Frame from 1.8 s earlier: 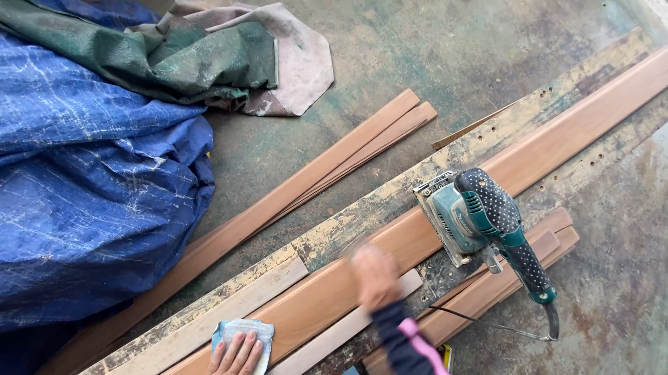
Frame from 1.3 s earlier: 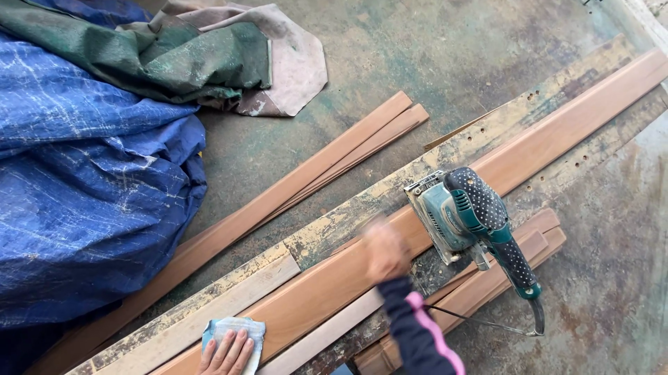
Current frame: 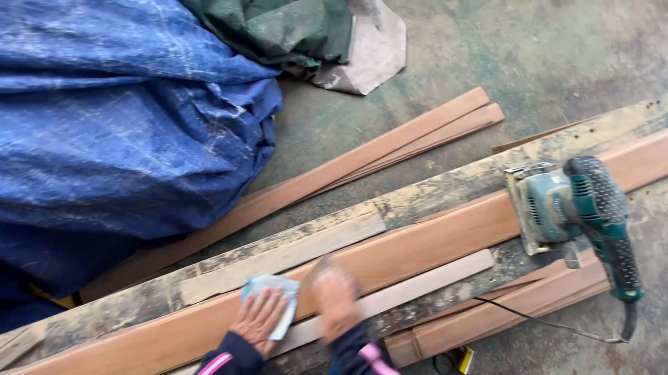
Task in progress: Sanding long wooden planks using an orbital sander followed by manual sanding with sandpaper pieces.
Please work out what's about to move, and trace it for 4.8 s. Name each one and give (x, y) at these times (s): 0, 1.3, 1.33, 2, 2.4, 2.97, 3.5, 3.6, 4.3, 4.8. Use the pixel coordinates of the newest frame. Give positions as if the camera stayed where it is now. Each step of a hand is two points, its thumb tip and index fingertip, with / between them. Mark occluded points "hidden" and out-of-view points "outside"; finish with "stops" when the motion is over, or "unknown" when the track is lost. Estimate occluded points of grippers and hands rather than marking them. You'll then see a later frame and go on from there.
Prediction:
brown sandpaper piece: (323, 272) (278, 293) (304, 281) (326, 278) (313, 279) (342, 290) (376, 280) (297, 282) (179, 341) (171, 343)
light blue sanding pad: (269, 299) (111, 353) stops
left hand: (277, 334)/(281, 297) outside/(122, 351) outside/(121, 351) outside/(124, 348) outside/(123, 350) outside/(124, 348) stops
right hand: (322, 320)/(320, 303) (271, 312)/(273, 298) (298, 298)/(302, 284) (272, 313)/(275, 295) (292, 298)/(297, 283) (315, 311)/(323, 296) (342, 285)/(357, 278) (269, 300)/(287, 287) (183, 361)/(190, 338) (175, 358)/(186, 332)

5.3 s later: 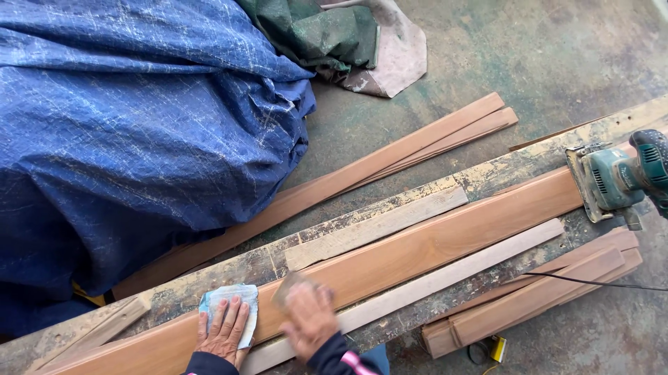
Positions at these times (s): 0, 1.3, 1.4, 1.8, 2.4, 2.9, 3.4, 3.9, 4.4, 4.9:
brown sandpaper piece: (295, 290) (486, 222) (545, 201) (458, 226) (481, 214) (407, 253) (508, 222) (313, 273) (253, 319) (261, 316)
light blue sanding pad: (229, 308) (378, 267) (432, 238) (398, 264) (387, 270) (298, 309) (140, 368) (132, 365) (128, 362) (130, 358)
left hand: (254, 340)/(244, 307) (392, 297)/(393, 261) (442, 270)/(446, 234) (423, 288)/(418, 254) (411, 296)/(401, 264) (332, 316)/(308, 295) (189, 365)/(155, 350) outside/(147, 354) stops
right hand: (299, 314)/(307, 288) (484, 244)/(484, 226) (533, 218)/(537, 203) (458, 246)/(461, 223) (487, 229)/(489, 221) (421, 282)/(418, 253) (462, 262)/(467, 245) (303, 297)/(309, 276) (256, 344)/(258, 319) (258, 344)/(265, 319)

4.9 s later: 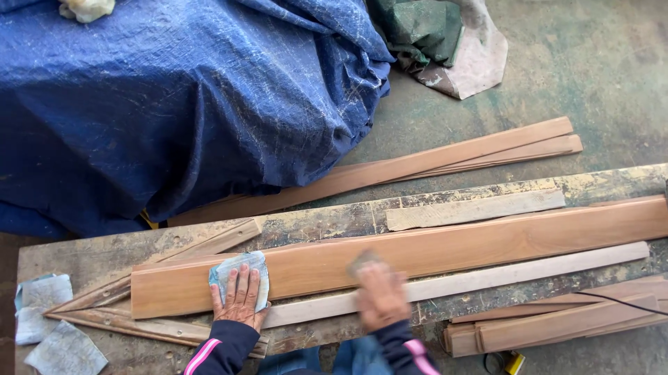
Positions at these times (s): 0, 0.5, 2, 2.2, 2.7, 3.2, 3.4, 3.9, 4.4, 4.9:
brown sandpaper piece: (366, 266) (370, 263) (457, 255) (458, 244) (399, 260) (456, 255) (380, 260) (457, 241) (407, 248) (329, 259)
light blue sanding pad: (239, 275) (238, 275) (257, 282) stops
left hand: (268, 306)/(254, 273) (266, 306)/(254, 273) (293, 273)/(261, 266) stops
right hand: (362, 289)/(369, 269) (367, 290)/(371, 268) (471, 292)/(452, 263) (469, 281)/(453, 254) (421, 300)/(393, 268) (461, 284)/(444, 264) (398, 299)/(373, 268) (469, 269)/(451, 247) (427, 285)/(402, 254) (359, 298)/(334, 267)

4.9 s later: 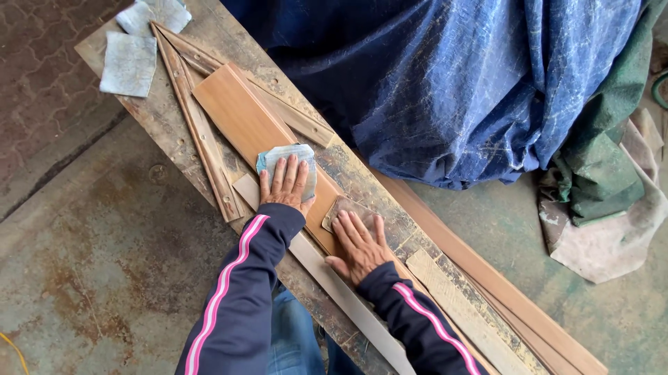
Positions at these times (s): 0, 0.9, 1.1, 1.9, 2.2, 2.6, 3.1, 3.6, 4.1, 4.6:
brown sandpaper piece: (347, 216) (425, 310) (416, 294) (367, 271) (337, 238) (368, 261) (413, 316) (404, 299) (351, 234) (336, 215)
light blue sanding pad: (287, 168) (286, 166) (287, 167) (256, 136) (257, 135) (261, 132) (262, 126) (261, 129) stops
left hand: (312, 196)/(303, 161) (312, 196)/(303, 161) (312, 197)/(304, 161) (282, 170)/(275, 132) (282, 170)/(275, 132) (285, 170)/(277, 131) (284, 166)/(278, 127) stops
right hand: (331, 265)/(343, 225) (405, 339)/(413, 308) (389, 330)/(401, 292) (339, 317)/(357, 274) (313, 275)/(328, 237) (328, 292)/(353, 256) (374, 335)/(401, 308) (370, 321)/(394, 293) (323, 267)/(348, 239) (297, 246)/(333, 218)

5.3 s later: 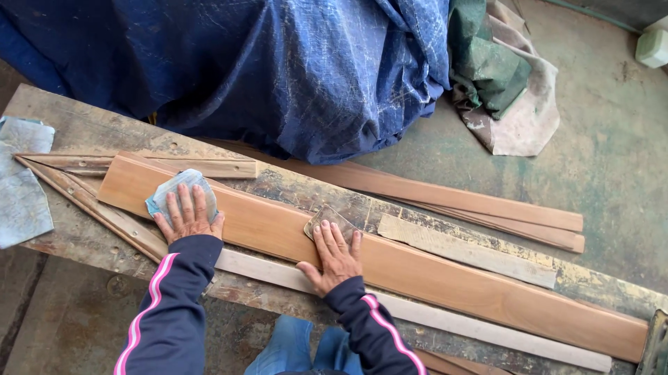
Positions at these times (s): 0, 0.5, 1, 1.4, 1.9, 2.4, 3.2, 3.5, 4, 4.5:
brown sandpaper piece: (329, 227) (415, 260) (471, 283) (474, 287) (419, 270) (403, 269) (429, 264) (451, 274) (503, 282) (461, 263)
light blue sanding pad: (182, 196) (271, 225) (283, 224) (284, 227) (282, 223) (283, 227) stops
left hand: (224, 216)/(197, 187) (308, 243)/(285, 216) (320, 239)/(297, 214) stops
right hand: (314, 263)/(331, 229) (395, 292)/(410, 259) (460, 328)/(459, 289) (471, 331)/(463, 294) (427, 317)/(418, 281) (405, 315)/(399, 278) (430, 304)/(421, 268) (444, 318)/(438, 279) (485, 319)/(485, 283) (452, 303)/(450, 268)

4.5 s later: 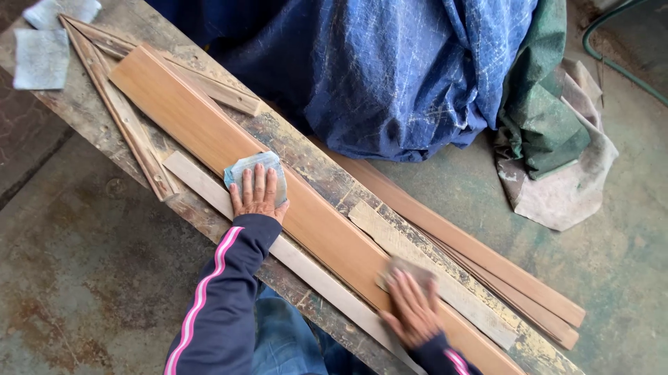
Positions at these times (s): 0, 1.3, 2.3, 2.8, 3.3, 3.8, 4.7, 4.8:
brown sandpaper piece: (406, 277) hidden (207, 141) (212, 140) (249, 174) (242, 173) (186, 121) (177, 114)
light blue sanding pad: (256, 177) (209, 157) (145, 82) stops
left hand: (286, 203)/(271, 169) (224, 178)/(221, 144) (163, 119)/(158, 76) (161, 120)/(154, 73) (165, 121)/(156, 73) (167, 120)/(157, 71) (168, 120)/(157, 71) (158, 113)/(146, 68)

